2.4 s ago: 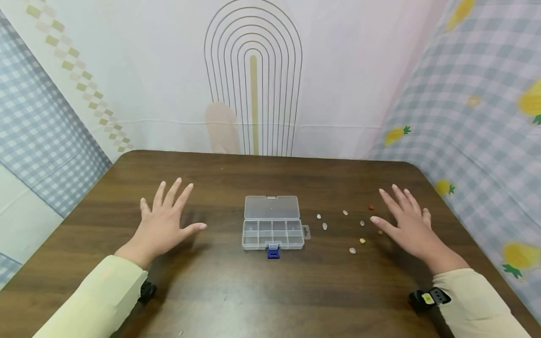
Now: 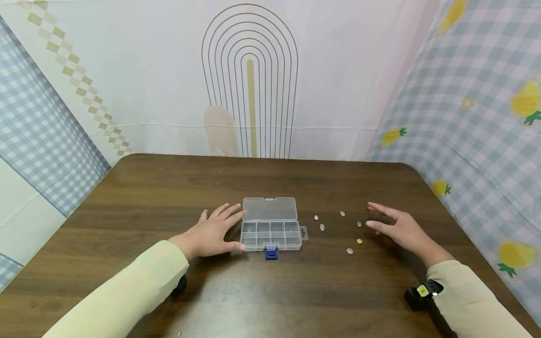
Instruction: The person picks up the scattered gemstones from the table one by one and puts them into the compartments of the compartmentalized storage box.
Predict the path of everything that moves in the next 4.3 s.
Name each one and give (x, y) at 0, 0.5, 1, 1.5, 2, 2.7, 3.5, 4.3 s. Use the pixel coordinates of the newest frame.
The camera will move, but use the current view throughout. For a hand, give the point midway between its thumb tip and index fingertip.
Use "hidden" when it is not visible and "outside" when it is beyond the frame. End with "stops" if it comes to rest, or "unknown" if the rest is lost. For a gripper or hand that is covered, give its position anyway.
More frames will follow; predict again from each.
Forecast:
small reddish-pink gemstone: (378, 233) (378, 233) (378, 233) (378, 233) (377, 230) (375, 229) (356, 220) (333, 216)
right hand: (369, 212) (370, 219) (374, 228) (375, 231) (375, 232) (374, 231) (356, 220) (335, 217)

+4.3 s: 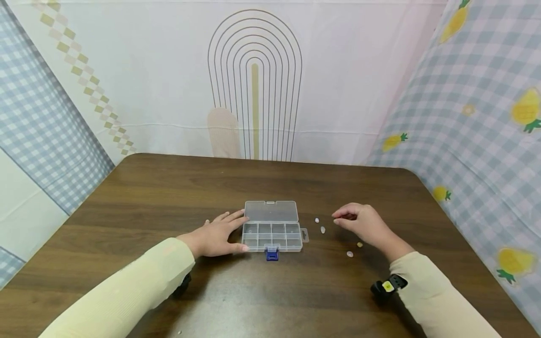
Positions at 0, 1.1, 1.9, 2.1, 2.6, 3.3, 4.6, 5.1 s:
small reddish-pink gemstone: (334, 219) (303, 220) (293, 227) stops
right hand: (335, 220) (305, 221) (294, 229) (294, 230) (289, 223) (299, 222) (341, 224) (351, 227)

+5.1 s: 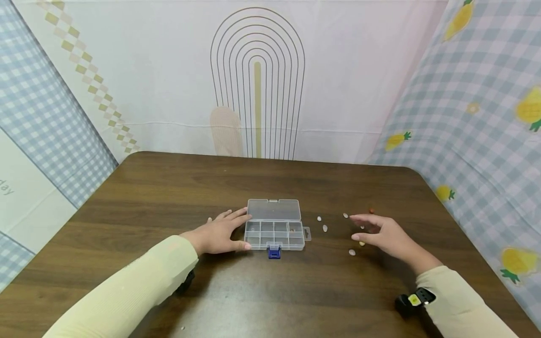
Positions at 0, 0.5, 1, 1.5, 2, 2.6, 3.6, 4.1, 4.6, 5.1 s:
yellow gemstone: (362, 243) (362, 243) (362, 243) (362, 243) (362, 243) (362, 244) (350, 233) (336, 229) (320, 227) (310, 229)
right hand: (353, 226) (357, 231) (360, 235) (360, 241) (360, 245) (360, 245) (349, 233) (335, 228) (321, 227) (312, 229)

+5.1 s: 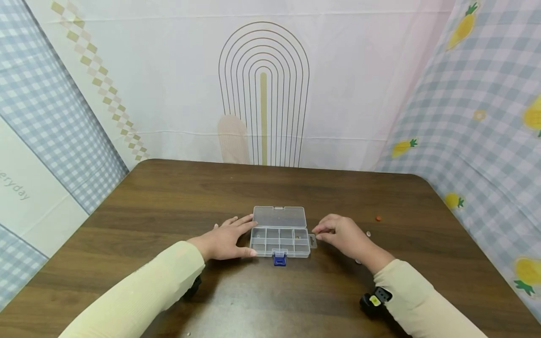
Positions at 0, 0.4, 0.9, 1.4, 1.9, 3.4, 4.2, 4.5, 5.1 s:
yellow gemstone: (315, 235) (308, 238) (303, 241) (302, 245) hidden (303, 246) stops
right hand: (317, 235) (309, 238) (304, 241) (301, 244) (299, 241) (327, 226) (348, 231) (352, 235) (355, 242)

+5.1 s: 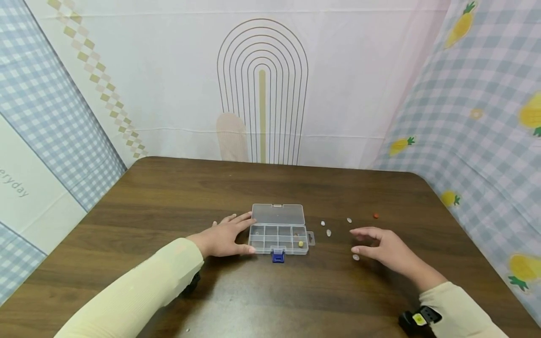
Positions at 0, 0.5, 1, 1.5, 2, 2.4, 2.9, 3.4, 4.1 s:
pale pink oval gemstone: (356, 257) (356, 257) (356, 257) (356, 257) (354, 256) (354, 256) (353, 255) (348, 248) (340, 232)
right hand: (352, 239) (353, 246) (353, 254) (354, 257) (354, 257) (353, 258) (352, 257) (348, 247) (342, 234)

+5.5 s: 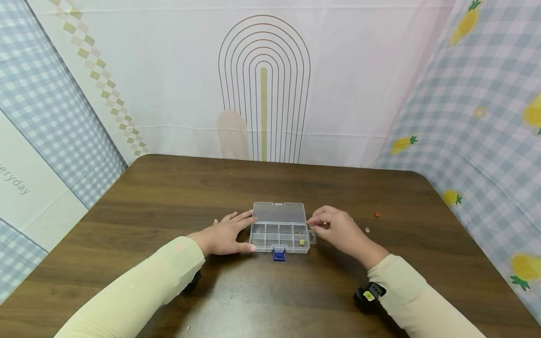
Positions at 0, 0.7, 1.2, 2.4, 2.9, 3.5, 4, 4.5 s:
pale pink oval gemstone: (310, 226) (301, 224) (293, 225) (287, 230) (289, 236) stops
right hand: (312, 227) (301, 225) (294, 226) (286, 231) (284, 222) (294, 217) (305, 217) (319, 216)

